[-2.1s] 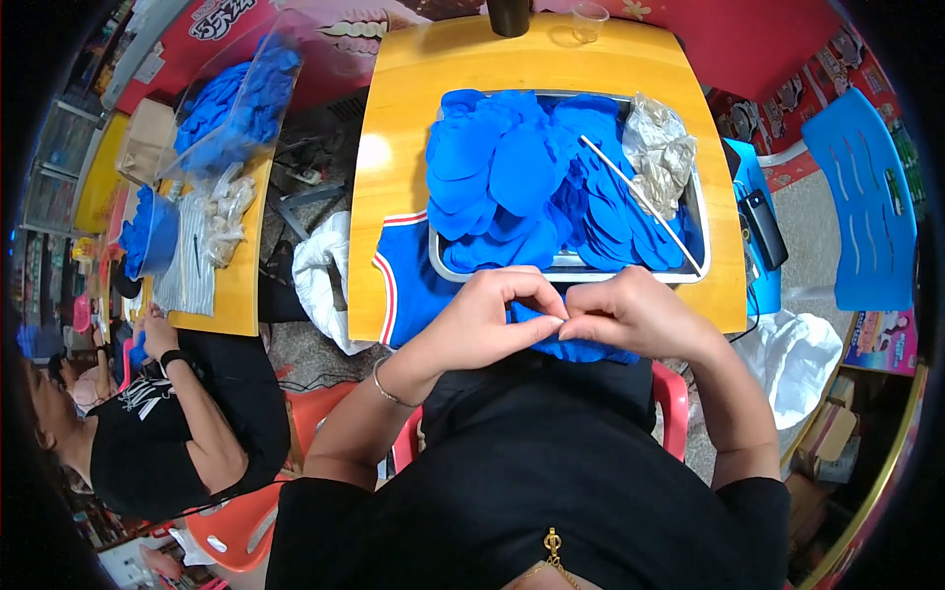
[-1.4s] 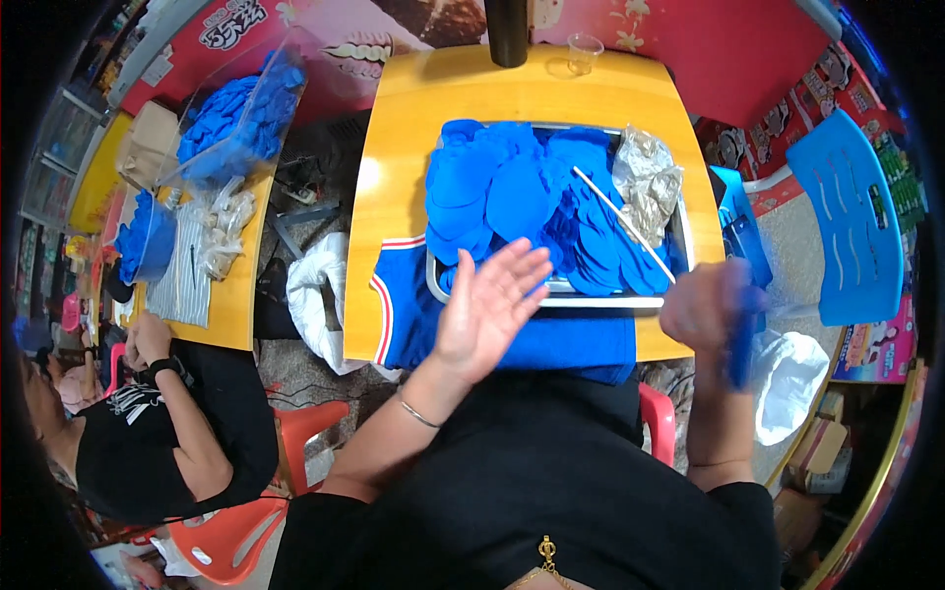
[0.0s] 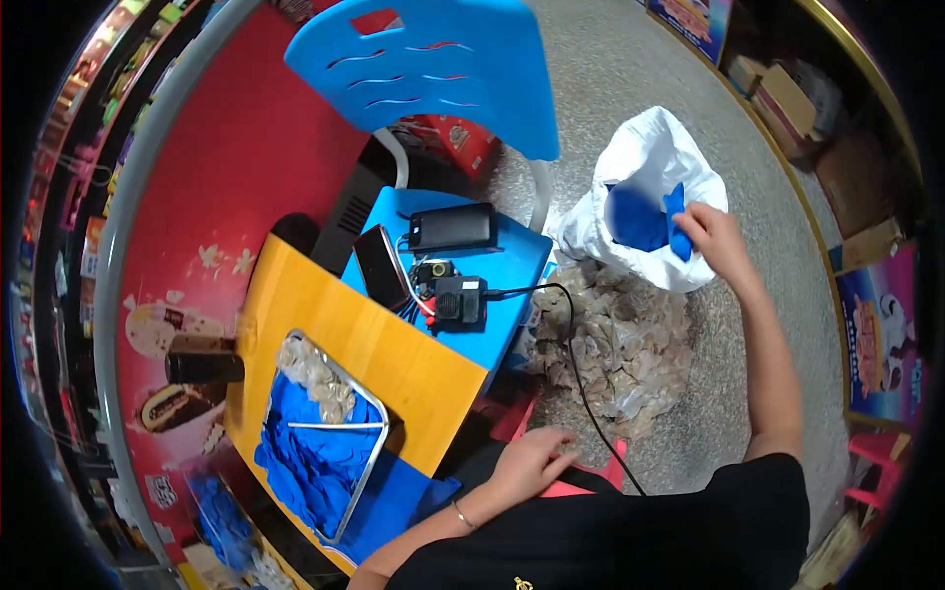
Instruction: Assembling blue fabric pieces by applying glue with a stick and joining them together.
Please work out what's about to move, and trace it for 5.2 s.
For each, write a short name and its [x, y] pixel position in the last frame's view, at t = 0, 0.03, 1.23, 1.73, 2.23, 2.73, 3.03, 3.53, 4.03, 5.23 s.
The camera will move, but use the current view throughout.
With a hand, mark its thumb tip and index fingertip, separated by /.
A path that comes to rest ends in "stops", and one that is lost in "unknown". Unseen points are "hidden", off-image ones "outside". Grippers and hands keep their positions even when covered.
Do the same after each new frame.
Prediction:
blue fabric petal piece: hidden hidden hidden hidden hidden [300, 531] [302, 506] [299, 502] [315, 512] [320, 521]
left hand: [579, 438]/[576, 426] [578, 447]/[573, 435] [582, 449]/[570, 436] [537, 474]/[536, 465] [307, 486]/[291, 481] [288, 534]/[278, 527] [285, 527]/[274, 529] [316, 519]/[294, 517] [310, 525]/[315, 515] [329, 521]/[335, 527]
right hand: [673, 227]/[684, 239] [676, 218]/[687, 230] [649, 182]/[653, 184] [445, 427]/[455, 424] [397, 501]/[397, 495] [306, 522]/[302, 507] [308, 507]/[322, 502] [312, 508]/[324, 507] [329, 513]/[332, 510] [325, 513]/[316, 511]

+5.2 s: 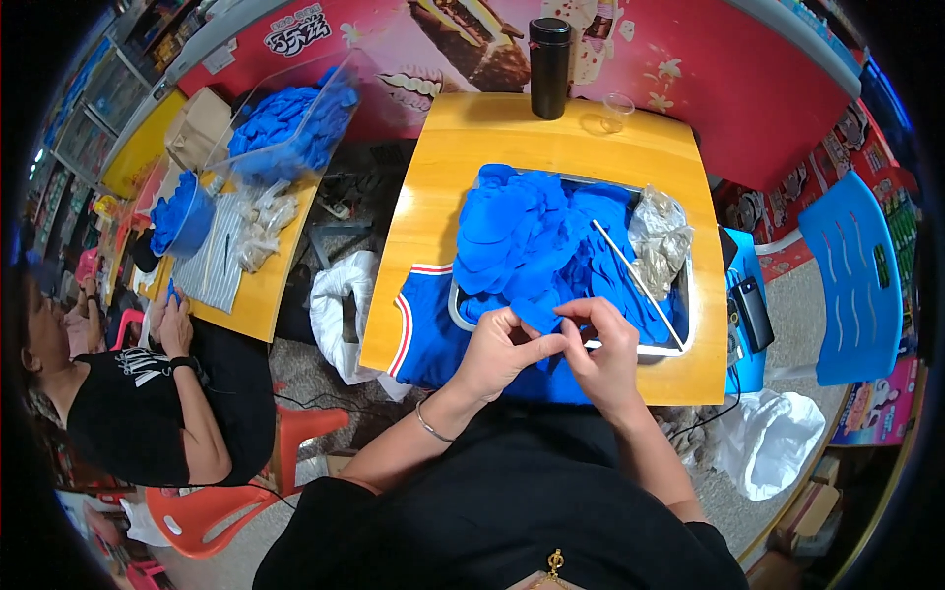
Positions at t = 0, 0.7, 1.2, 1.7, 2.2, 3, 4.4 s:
left hand: [566, 332]/[545, 338] [557, 318]/[550, 310] [534, 316]/[529, 300] [532, 313]/[539, 303] [538, 305]/[541, 299] [537, 313]/[540, 302] [548, 322]/[548, 314]
right hand: [565, 320]/[563, 307] [578, 299]/[574, 291] [556, 315]/[559, 307] [565, 304]/[562, 291] [556, 315]/[558, 310] [564, 313]/[568, 306] [570, 309]/[573, 300]

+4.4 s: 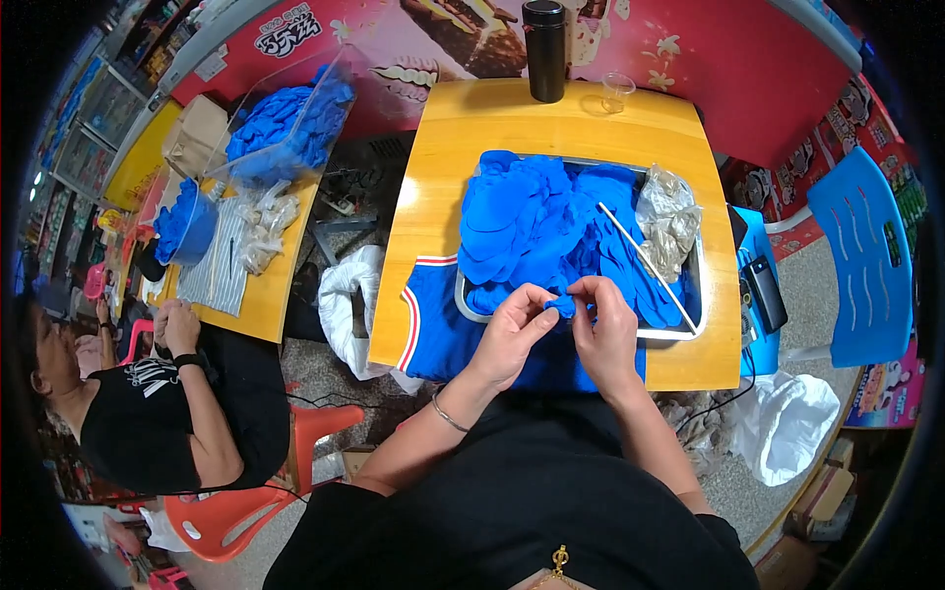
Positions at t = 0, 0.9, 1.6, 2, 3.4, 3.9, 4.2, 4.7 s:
blue fabric petal piece: [561, 308] [539, 307] [539, 303] [544, 308] [548, 290] [549, 293] [535, 299] [531, 303]
left hand: [557, 309]/[557, 301] [562, 311]/[553, 303] [559, 298]/[549, 295] [566, 310]/[555, 300] [555, 285]/[548, 265] [557, 292]/[557, 292] [548, 291]/[541, 285] [545, 297]/[545, 292]
right hand: [579, 295]/[582, 286] [574, 305]/[579, 302] [567, 303]/[570, 283] [576, 295]/[570, 288] [575, 283]/[576, 274] [575, 283]/[576, 274] [565, 294]/[566, 288] [560, 302]/[565, 294]

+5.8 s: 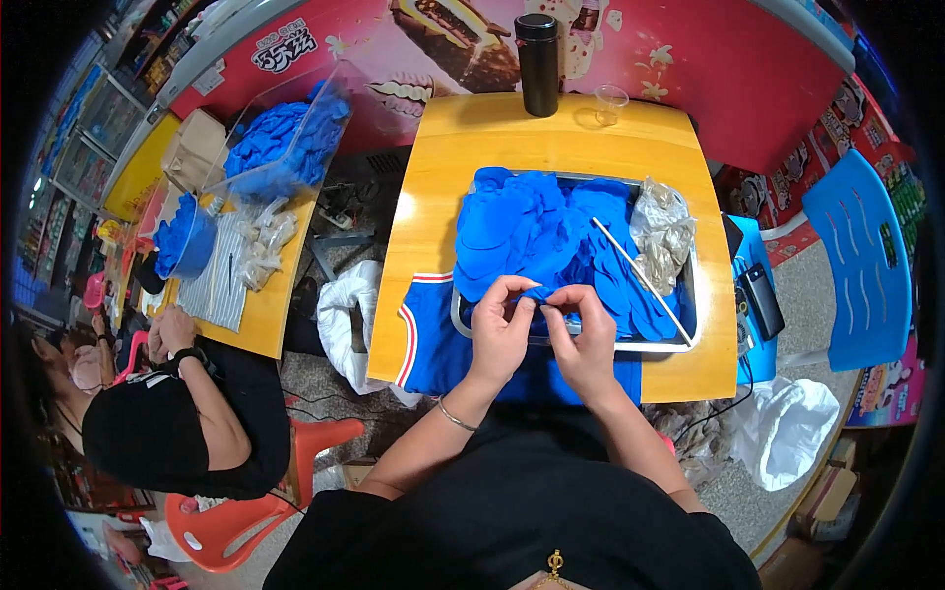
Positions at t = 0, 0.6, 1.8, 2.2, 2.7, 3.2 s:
blue fabric petal piece: [534, 299] [531, 292] [513, 298] [534, 310] [534, 312] [540, 315]
left hand: [539, 292]/[541, 285] [543, 289]/[536, 280] [504, 290]/[510, 275] [536, 307]/[536, 305] [525, 293]/[520, 267] [553, 335]/[549, 281]
right hand: [552, 305]/[559, 297] [559, 292]/[561, 282] [533, 281]/[531, 266] [547, 293]/[548, 278] [551, 299]/[552, 290] [558, 297]/[560, 287]

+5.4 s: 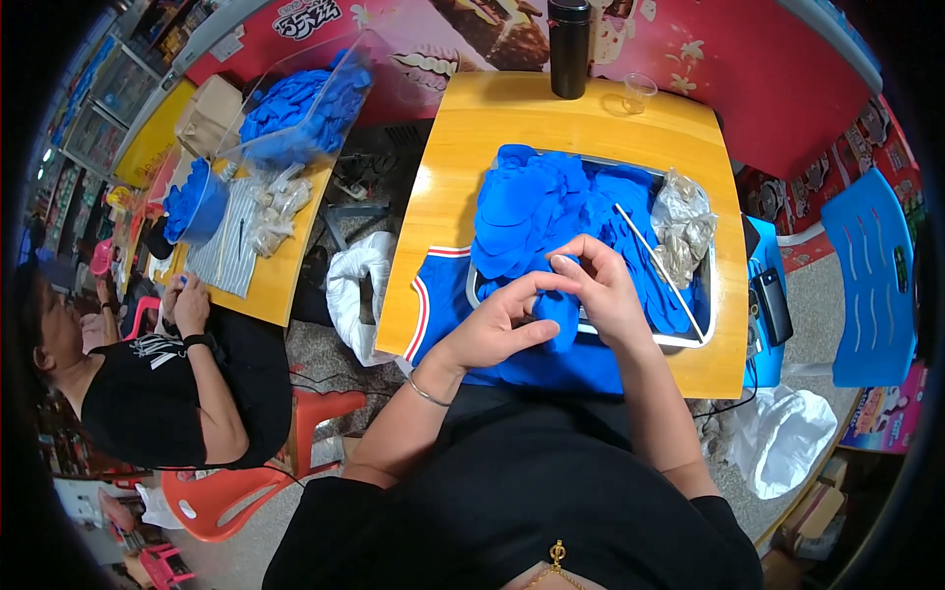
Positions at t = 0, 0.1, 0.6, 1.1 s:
blue fabric petal piece: [557, 314] [558, 291] [583, 271] [525, 277]
left hand: [560, 320]/[577, 287] [548, 293]/[558, 261] [550, 293]/[551, 260] [514, 268]/[510, 247]
right hand: [559, 255]/[555, 255] [573, 242]/[568, 244] [623, 253]/[625, 238] [671, 278]/[677, 258]

